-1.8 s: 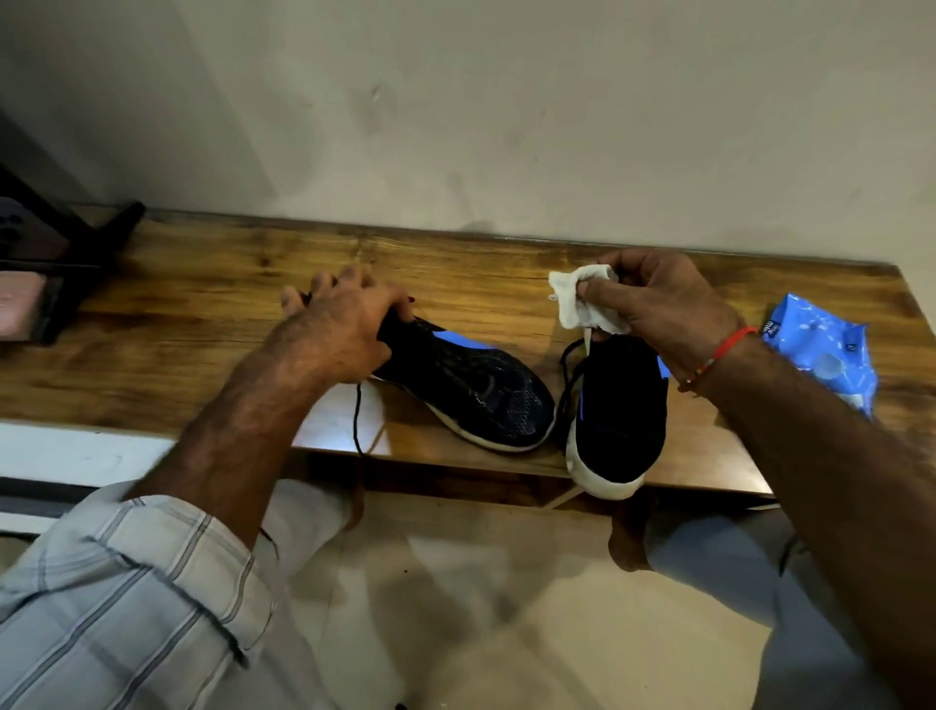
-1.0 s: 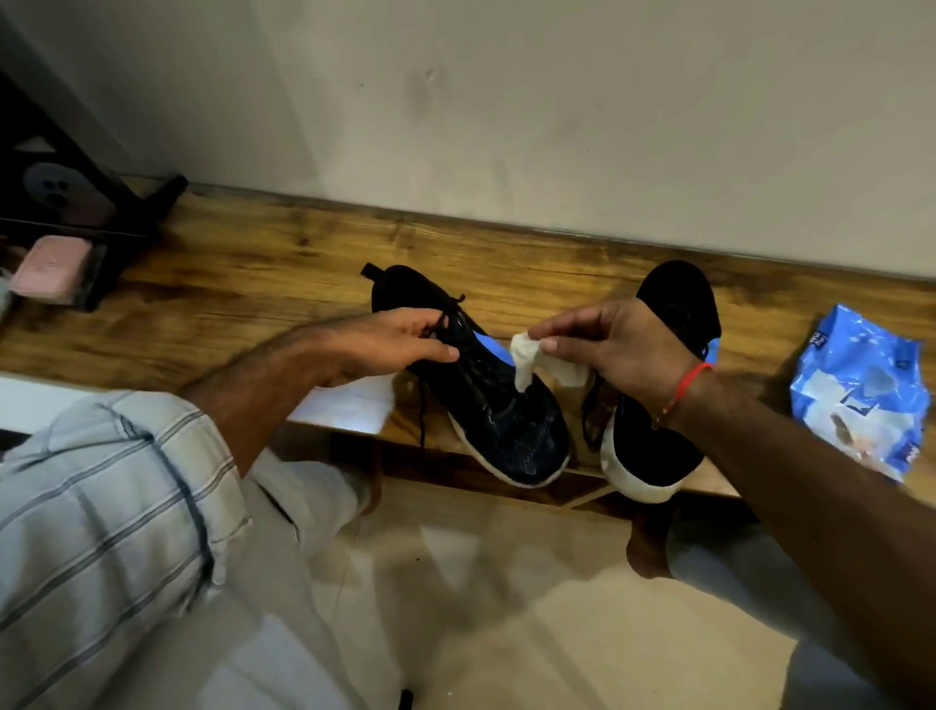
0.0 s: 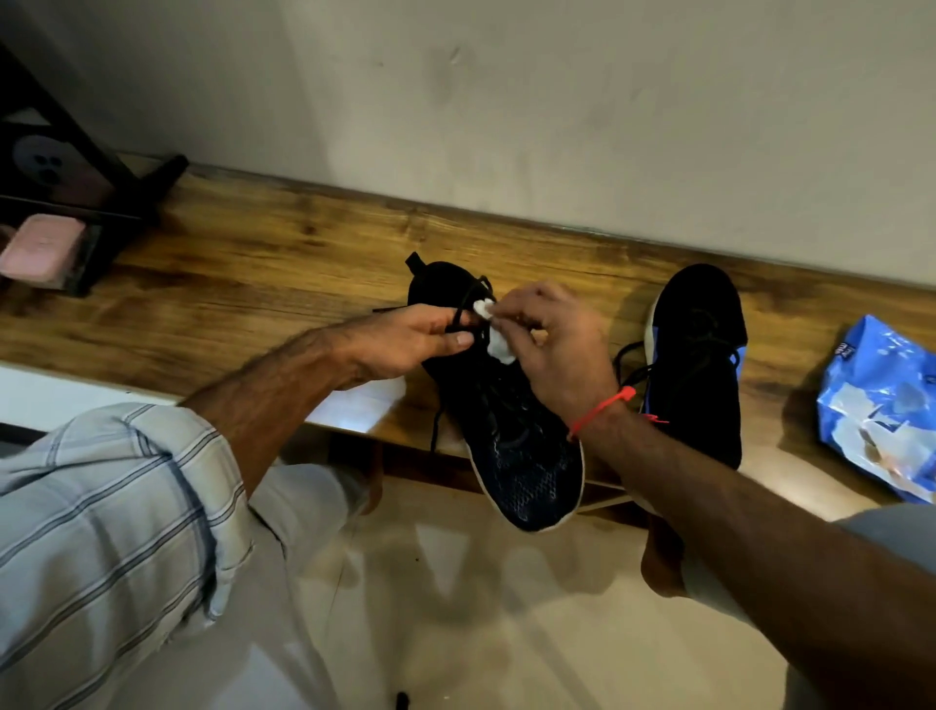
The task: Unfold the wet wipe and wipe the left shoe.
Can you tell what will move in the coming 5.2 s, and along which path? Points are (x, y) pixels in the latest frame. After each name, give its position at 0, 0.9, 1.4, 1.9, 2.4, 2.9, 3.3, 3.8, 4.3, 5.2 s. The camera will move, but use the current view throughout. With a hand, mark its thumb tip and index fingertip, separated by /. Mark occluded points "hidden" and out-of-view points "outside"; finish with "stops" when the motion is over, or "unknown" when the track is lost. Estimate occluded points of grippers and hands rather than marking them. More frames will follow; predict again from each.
black sneaker with blue stripe: (494, 392) (511, 389) (514, 400) (519, 408) (495, 388) (489, 386) (493, 384) (495, 380) stops
white wet wipe: (496, 331) (542, 317) (510, 326) (529, 320) (523, 402) (505, 381) (519, 425) (510, 430) (529, 419) (508, 418)
left hand: (465, 341)/(494, 339) (478, 339)/(508, 330) (481, 349)/(511, 344) (489, 349)/(517, 343) (498, 329)/(508, 339) (499, 327)/(504, 346) (497, 324)/(506, 337) (503, 321)/(509, 329) stops
right hand: (500, 318)/(493, 308) (545, 290)/(534, 280) (521, 328)/(510, 315) (542, 328)/(535, 321) (531, 398)/(520, 394) (515, 378)/(508, 372) (527, 406)/(516, 411) (507, 415)/(502, 417) (535, 407)/(526, 407) (534, 458)/(531, 479)

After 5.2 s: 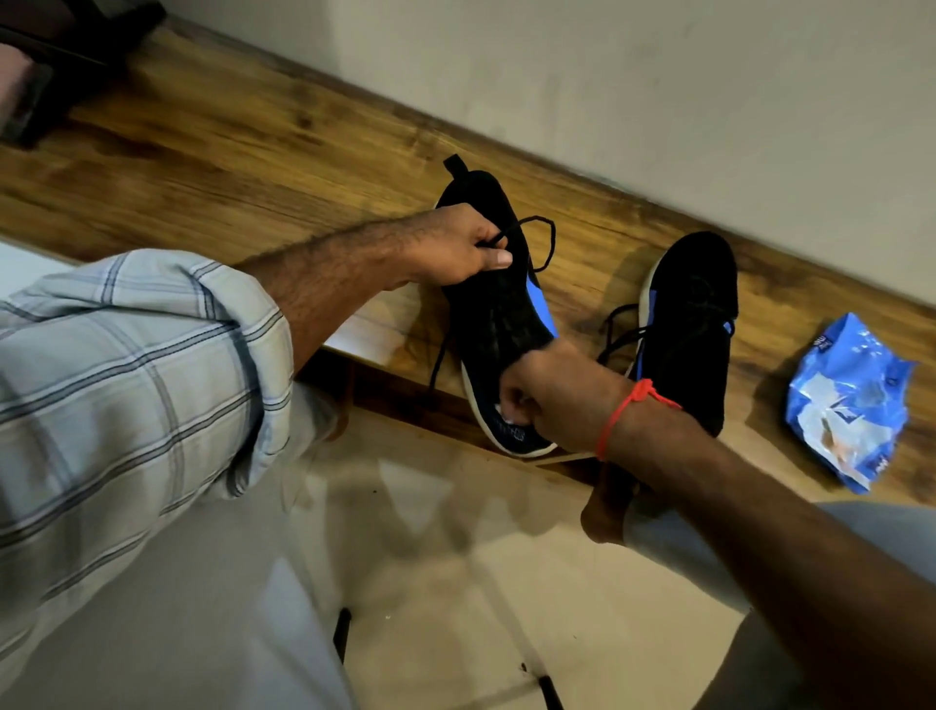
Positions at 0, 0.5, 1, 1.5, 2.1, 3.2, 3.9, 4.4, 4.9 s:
white wet wipe: (499, 356) (487, 355) (494, 371) (516, 317) (511, 341) (537, 319) (508, 327) (527, 316) (542, 405)
right hand: (519, 399)/(515, 417) (506, 360)/(499, 359) (496, 361)/(485, 358) (521, 319)/(519, 316) (516, 333)/(519, 336) (572, 304)/(550, 297) (528, 335)/(517, 332) (549, 320)/(534, 315) (557, 395)/(544, 396)

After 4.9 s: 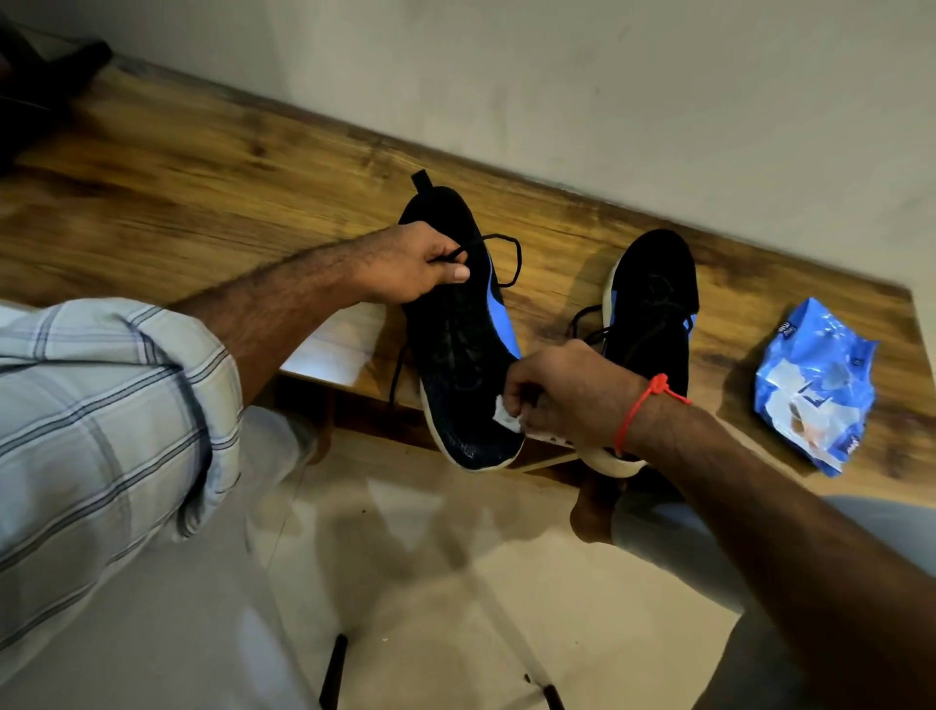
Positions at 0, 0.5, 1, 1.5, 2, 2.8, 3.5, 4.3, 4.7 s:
black sneaker with blue stripe: (461, 328) (458, 320) (457, 318) (465, 326) (464, 326) (462, 321) (461, 314) (421, 322) (430, 344)
white wet wipe: (507, 414) (484, 399) (460, 381) (450, 466) (476, 486) (471, 475) (515, 402) (568, 304) (551, 306)
left hand: (467, 272)/(462, 291) (464, 268)/(461, 281) (475, 257)/(466, 277) (472, 268)/(467, 282) (467, 265)/(466, 272) (459, 313)/(488, 263) (461, 327)/(497, 264) (471, 338)/(450, 290) (484, 345)/(463, 296)
right hand: (522, 403)/(509, 405) (499, 394)/(489, 393) (463, 369)/(445, 360) (472, 459)/(464, 463) (486, 460)/(474, 466) (479, 451)/(465, 459) (531, 382)/(518, 379) (588, 292)/(576, 278) (573, 299)/(559, 295)

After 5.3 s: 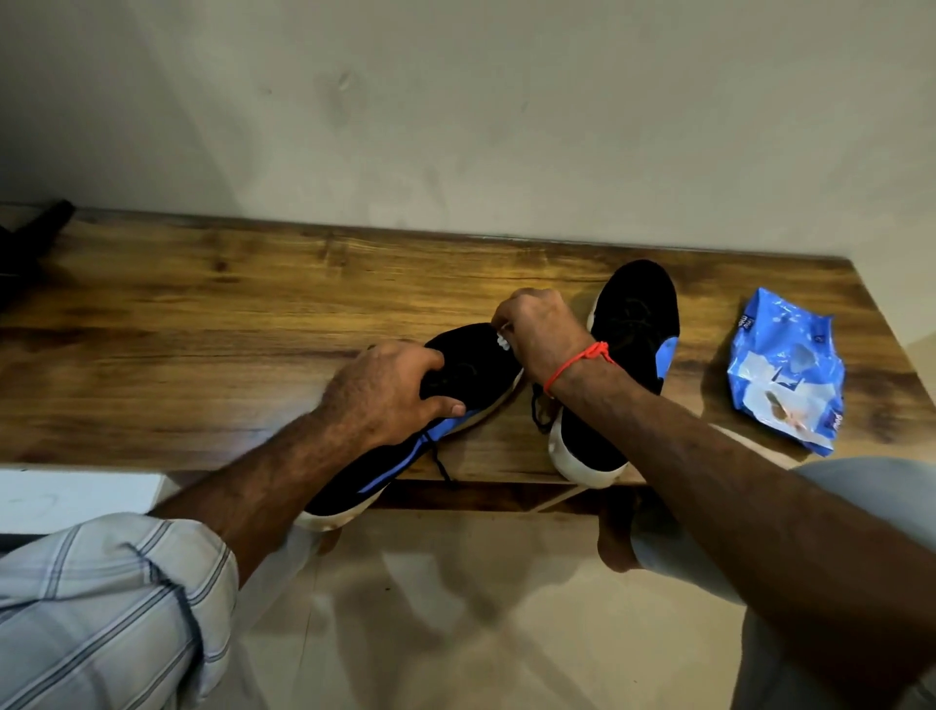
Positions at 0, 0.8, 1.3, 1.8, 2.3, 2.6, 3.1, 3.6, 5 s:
black sneaker with blue stripe: (417, 420) (409, 396) (469, 347) (496, 339) (500, 331) (486, 355) (467, 373) (472, 374) (520, 335)
white wet wipe: (503, 341) (531, 296) (551, 237) (570, 251) (497, 351) (546, 283) (523, 342) (520, 342) (593, 227)
left hand: (466, 400)/(442, 374) (448, 354)/(424, 358) (455, 281)/(441, 322) (493, 277)/(469, 302) (469, 265)/(469, 310) (466, 272)/(456, 314) (470, 316)/(431, 300) (480, 338)/(454, 346) (526, 289)/(518, 301)
right hand: (514, 334)/(497, 326) (531, 283)/(521, 282) (570, 231)/(553, 209) (582, 249)/(567, 235) (503, 343)/(486, 325) (547, 276)/(538, 272) (509, 347)/(500, 339) (504, 343)/(495, 333) (603, 225)/(603, 186)

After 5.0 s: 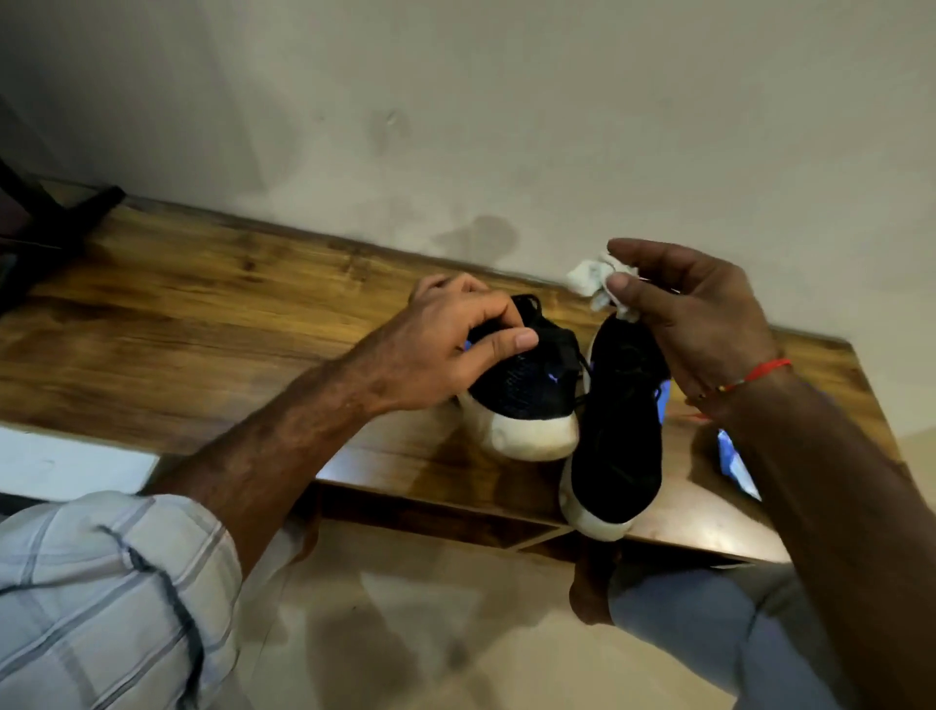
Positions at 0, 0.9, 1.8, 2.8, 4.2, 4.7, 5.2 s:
black sneaker with blue stripe: (519, 373) (521, 372) (517, 395) (500, 390) (455, 397) (484, 399) (508, 394)
white wet wipe: (601, 283) (576, 294) (587, 290) (543, 277) (478, 343) (538, 303) (570, 284)
left hand: (530, 331)/(521, 341) (556, 284)/(547, 294) (541, 298)/(535, 287) (537, 289)/(529, 279) (484, 277)/(473, 263) (520, 289)/(510, 275) (537, 300)/(518, 293)
right hand: (610, 282)/(615, 246) (596, 301)/(582, 291) (598, 315)/(586, 303) (560, 318)/(556, 280) (502, 357)/(495, 342) (559, 296)/(547, 285) (591, 266)/(573, 249)

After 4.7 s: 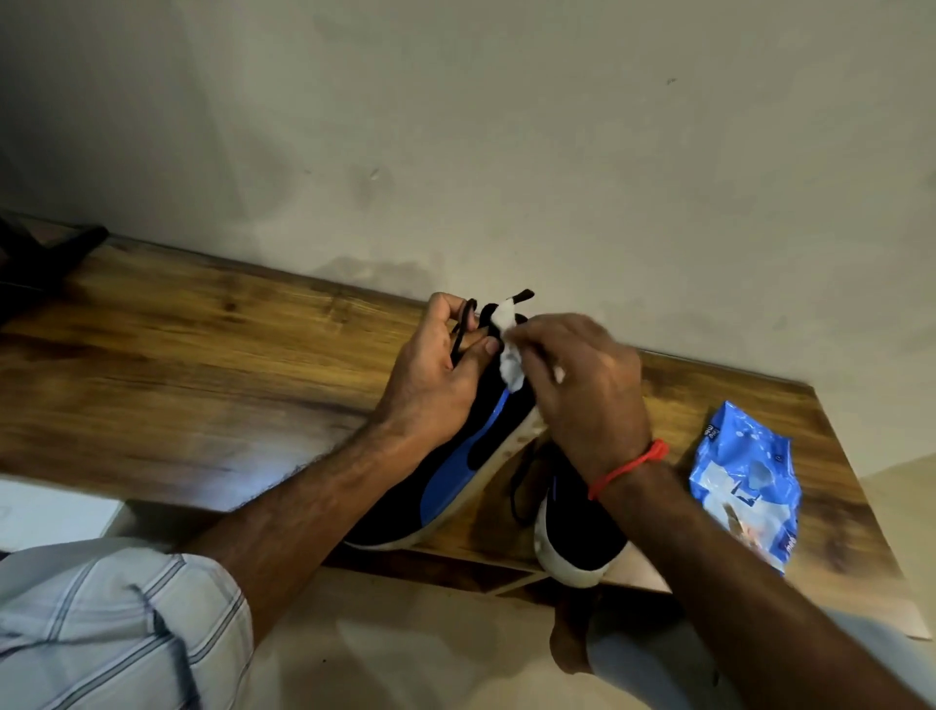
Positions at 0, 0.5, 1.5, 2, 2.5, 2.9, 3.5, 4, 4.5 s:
black sneaker with blue stripe: (456, 442) (479, 437) (453, 438) (477, 443) (440, 437) (444, 453) (452, 450) (444, 440) (447, 449)
white wet wipe: (509, 348) (540, 330) (514, 335) (511, 320) (479, 342) (481, 351) (505, 331) (505, 326) (499, 330)
left hand: (493, 335)/(482, 322) (508, 347)/(490, 339) (486, 339)/(477, 330) (512, 365)/(497, 342) (469, 337)/(459, 303) (463, 306)/(468, 315) (437, 260)/(463, 309) (396, 243)/(440, 293) (373, 246)/(429, 306)
right hand: (529, 342)/(517, 331) (560, 314)/(543, 297) (547, 355)/(516, 337) (548, 328)/(533, 317) (497, 400)/(482, 366) (515, 377)/(485, 364) (534, 353)/(515, 343) (527, 354)/(516, 346) (523, 364)/(504, 353)

